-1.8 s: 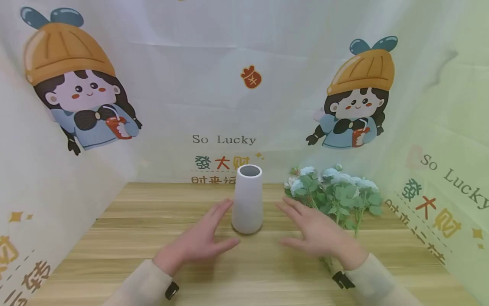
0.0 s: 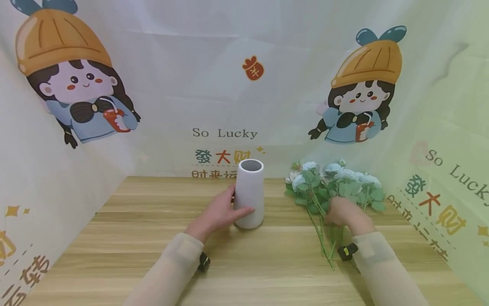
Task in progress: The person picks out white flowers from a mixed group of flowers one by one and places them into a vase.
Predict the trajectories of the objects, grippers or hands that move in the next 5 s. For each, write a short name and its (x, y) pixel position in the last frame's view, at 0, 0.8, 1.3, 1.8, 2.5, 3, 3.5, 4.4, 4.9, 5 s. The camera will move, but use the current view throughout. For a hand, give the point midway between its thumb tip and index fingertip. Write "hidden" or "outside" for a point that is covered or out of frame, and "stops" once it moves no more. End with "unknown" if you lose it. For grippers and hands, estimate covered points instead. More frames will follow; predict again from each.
pale blue flower sprig: (315, 184) (318, 175) (299, 159) (295, 160) (282, 193) (274, 200) stops
white rose with leafy stem: (298, 184) (298, 184) (298, 184) (298, 184) (298, 184) (298, 184) (298, 184) (298, 179) (299, 161) (299, 158)
right hand: (318, 216) (319, 208) (295, 198) (285, 198) (278, 221) (287, 215) (294, 218) (295, 213) (297, 202) (297, 199)

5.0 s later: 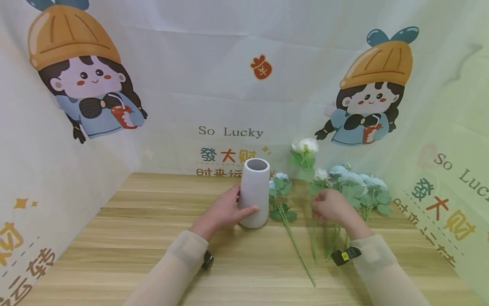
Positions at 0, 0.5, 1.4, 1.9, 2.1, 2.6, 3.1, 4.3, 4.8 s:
white rose with leafy stem: (306, 158) (305, 127) (331, 77) (375, 87) (372, 86) (327, 95) (283, 96) (283, 126) (291, 130)
right hand: (302, 200) (298, 182) (292, 149) (294, 140) (292, 141) (271, 150) (261, 159) (255, 161) (266, 163)

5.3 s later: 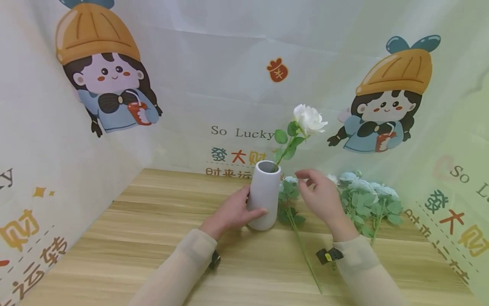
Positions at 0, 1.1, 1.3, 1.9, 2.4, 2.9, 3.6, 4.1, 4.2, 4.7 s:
white rose with leafy stem: (332, 180) (332, 180) (332, 180) (332, 180) (331, 188) (330, 188) (331, 184) (334, 162) (335, 158) (338, 141)
right hand: (289, 175) (326, 205) (326, 210) (323, 216) (323, 218) (321, 218) (320, 216) (320, 206) (320, 205) (320, 189)

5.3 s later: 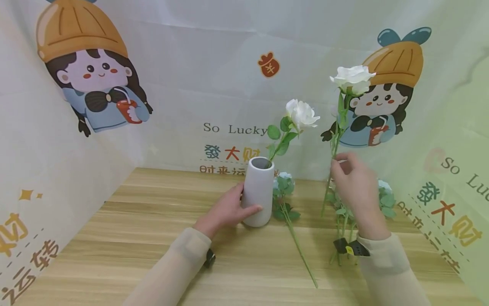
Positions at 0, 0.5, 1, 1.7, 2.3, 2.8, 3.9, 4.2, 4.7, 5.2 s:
white rose with leafy stem: (347, 99) (360, 76) (373, 62) (388, 97) (327, 108) (299, 111) (281, 141) stops
right hand: (322, 160) (319, 150) (311, 146) (297, 142) (272, 149) (264, 158) (270, 162) (281, 166) (312, 178) (332, 203)

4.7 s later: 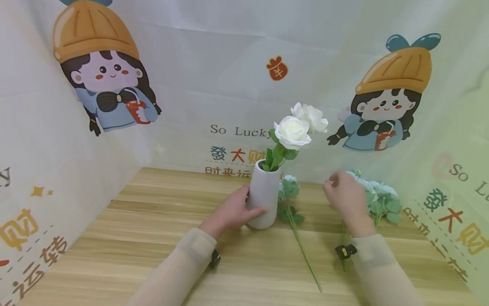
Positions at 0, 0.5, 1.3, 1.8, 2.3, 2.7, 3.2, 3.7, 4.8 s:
pale blue flower sprig: (363, 185) (356, 189) (336, 183) (323, 180) (310, 198) stops
right hand: (318, 181) (338, 207) unknown

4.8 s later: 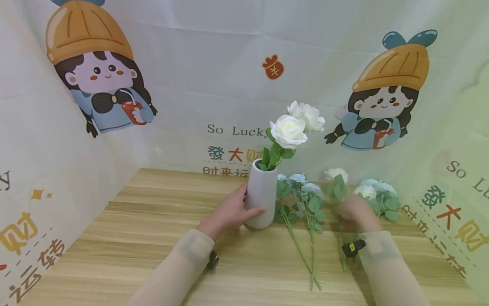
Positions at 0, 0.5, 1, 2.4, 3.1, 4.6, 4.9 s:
white rose with leafy stem: hidden (333, 159) (332, 139) (398, 128) (345, 139) (287, 132) (286, 136)

